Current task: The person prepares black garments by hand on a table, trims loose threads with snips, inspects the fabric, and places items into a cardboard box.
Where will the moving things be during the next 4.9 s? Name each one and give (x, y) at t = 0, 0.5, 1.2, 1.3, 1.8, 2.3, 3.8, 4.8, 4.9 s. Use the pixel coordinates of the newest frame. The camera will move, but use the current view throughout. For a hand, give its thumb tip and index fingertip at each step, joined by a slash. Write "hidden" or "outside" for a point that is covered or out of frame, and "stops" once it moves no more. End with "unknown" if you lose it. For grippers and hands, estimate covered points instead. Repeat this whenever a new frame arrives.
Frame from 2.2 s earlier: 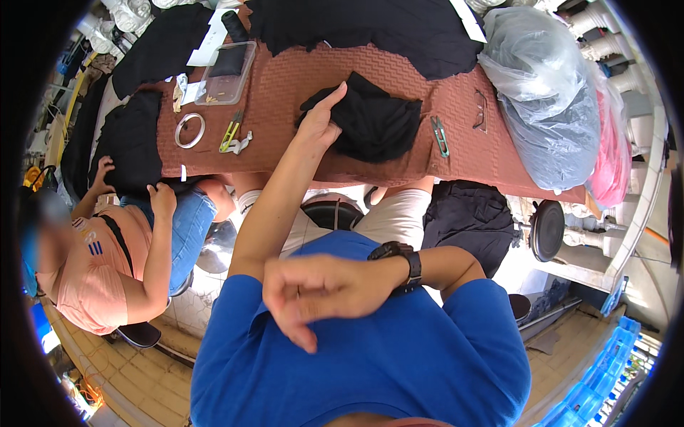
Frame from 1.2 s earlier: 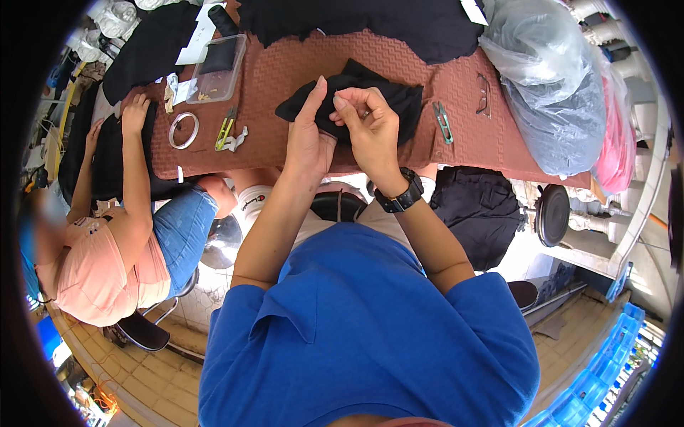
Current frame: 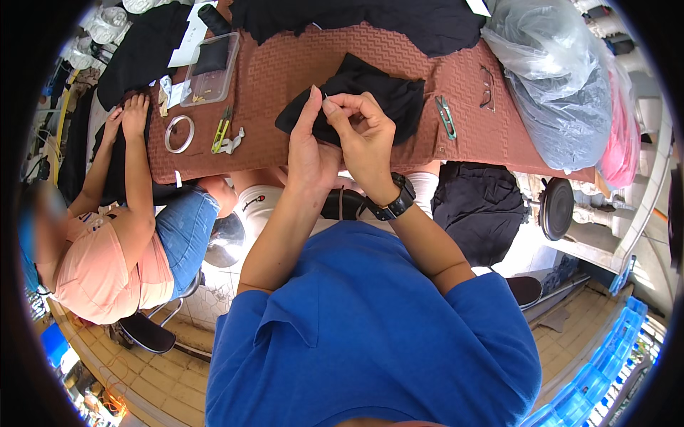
small black garment: (361, 88) (361, 89) (364, 89) (363, 88) (353, 88) (356, 84) (351, 115) (359, 121) (358, 124)
left hand: (305, 90)/(342, 100) (307, 91)/(342, 100) (310, 92)/(333, 99) (311, 93)/(329, 98) (301, 93)/(325, 92) (296, 100)/(325, 92) (322, 97)/(323, 91) (342, 103)/(341, 100) (344, 101)/(342, 97)

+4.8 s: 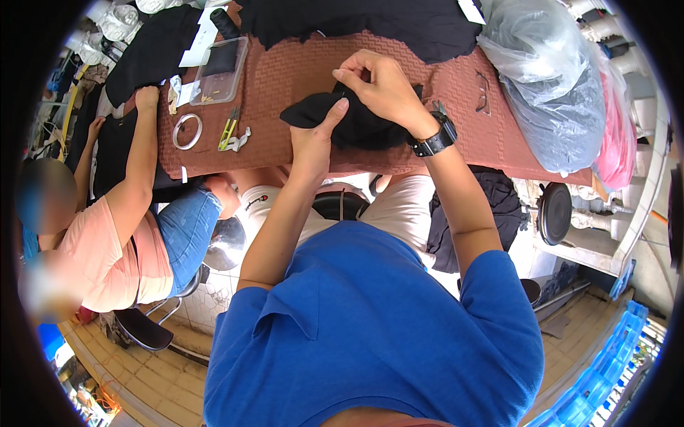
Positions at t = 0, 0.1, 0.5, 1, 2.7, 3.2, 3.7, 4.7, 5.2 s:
small black garment: (359, 122) (358, 124) (350, 83) (366, 71) (355, 116) (353, 114) (358, 112) (342, 121) (346, 119)
left hand: (344, 104)/(343, 101) (345, 102)/(344, 99) (324, 93)/(332, 90) (332, 95)/(334, 93) (340, 131)/(337, 127) (339, 130)/(335, 124) (320, 114)/(320, 114) (323, 108)/(323, 113) (309, 113)/(313, 111)
right hand: (339, 75)/(345, 77) (329, 79)/(336, 79) (341, 107)/(348, 108) (337, 120)/(348, 107) unknown

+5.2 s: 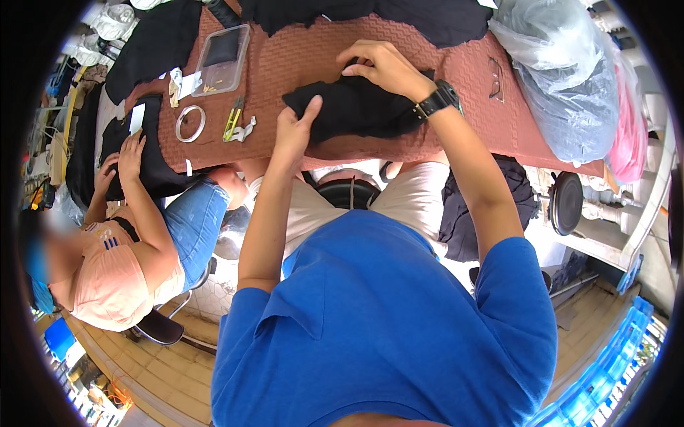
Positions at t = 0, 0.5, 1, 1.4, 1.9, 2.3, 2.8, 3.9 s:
small black garment: (359, 107) (372, 98) stops
green thread snips: (457, 101) (456, 101) (464, 88) (350, 97) (368, 85) (322, 127) stops
left hand: (317, 100)/(322, 97) (323, 77)/(317, 74) (320, 67)/(316, 69) (324, 91)/(319, 92) (326, 86)/(321, 90) (313, 90)/(312, 96) (311, 93)/(312, 98) (317, 96)/(316, 102)
right hand: (349, 67)/(347, 56) (455, 110)/(465, 104) (454, 89)/(456, 91) (339, 104)/(350, 96) (355, 90)/(359, 85) (327, 113)/(312, 137) (324, 108)/(312, 126) (324, 103)/(315, 121)

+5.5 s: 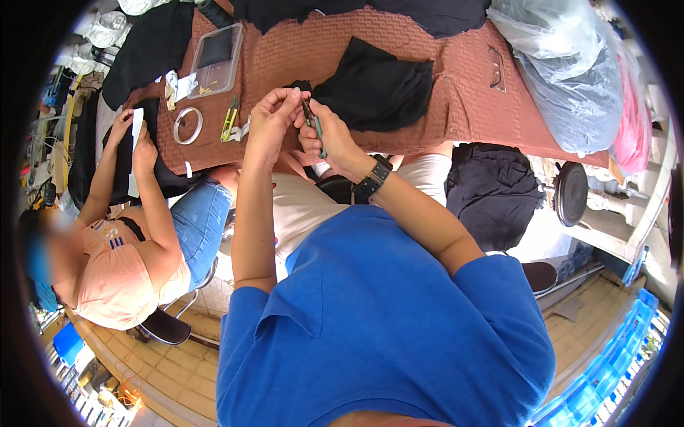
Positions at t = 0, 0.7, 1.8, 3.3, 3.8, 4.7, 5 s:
green thread snips: (314, 126) (315, 125) (314, 130) (457, 82) (469, 94) stops
left hand: (294, 91)/(300, 92) (298, 93)/(302, 95) (295, 96)/(300, 98) (284, 94)/(288, 94) (259, 75)/(271, 67) (246, 105)/(248, 84) (322, 114)/(328, 80)
right hand: (313, 100)/(301, 125) (314, 96)/(307, 119) (314, 101)/(307, 124) (448, 83)/(455, 80) (356, 73)/(348, 86) (403, 70)/(401, 67) (338, 107)/(330, 100)

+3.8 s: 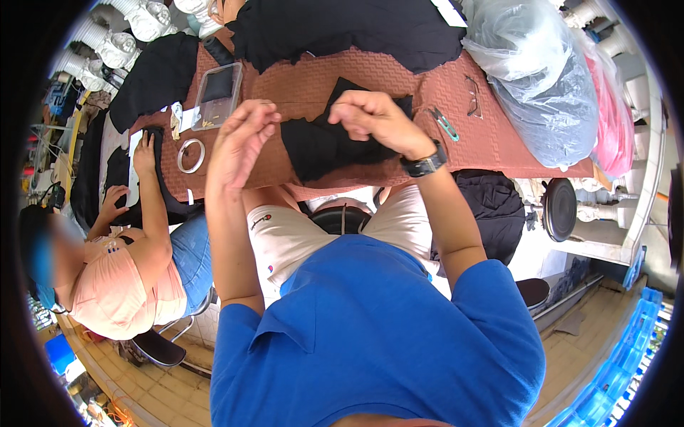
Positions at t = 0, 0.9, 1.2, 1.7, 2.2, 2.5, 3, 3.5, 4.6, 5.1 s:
left hand: (257, 113)/(267, 106) (245, 138)/(247, 120) (310, 148)/(316, 118) (311, 144)/(309, 122) (308, 138)/(306, 135) (314, 141)/(311, 138) (320, 141)/(317, 139) (325, 138)/(323, 129) (296, 197)/(293, 197) (346, 240)/(346, 233)
right hand: (338, 111)/(332, 123) (380, 107)/(379, 103) (324, 142)/(317, 135) (323, 135)/(315, 129) (323, 136)/(318, 131) (325, 144)/(324, 141) (330, 152)/(329, 148) (326, 142)/(326, 137) (534, 103)/(528, 98) (512, 92)/(512, 90)

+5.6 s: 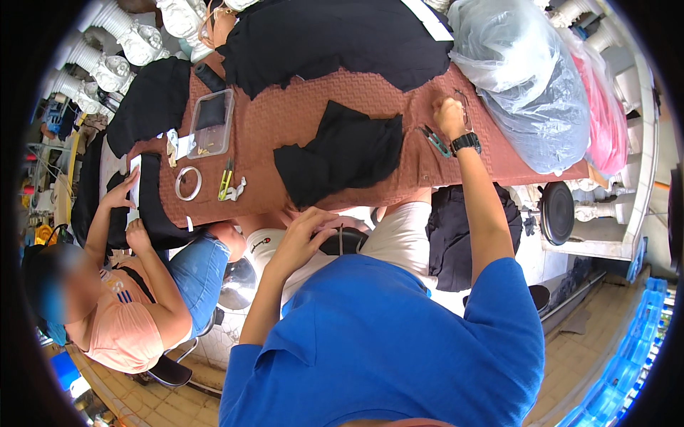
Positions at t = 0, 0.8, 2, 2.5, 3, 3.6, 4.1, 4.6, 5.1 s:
brown cardboard box: hidden outside outside hidden hidden outside outside outside (327, 109)
left hand: (334, 232)/(335, 217) (317, 215)/(322, 204) (269, 185)/(257, 174) (268, 190)/(258, 186) (270, 195)/(262, 196) (276, 193)/(267, 187) (278, 178)/(267, 171) (270, 116)/(262, 100) (272, 130)/(257, 111)
right hand: (439, 109)/(435, 105) (440, 107)/(442, 101) outside (362, 2)/outside outside outside outside (401, 10)/outside (395, 128)/(395, 102)

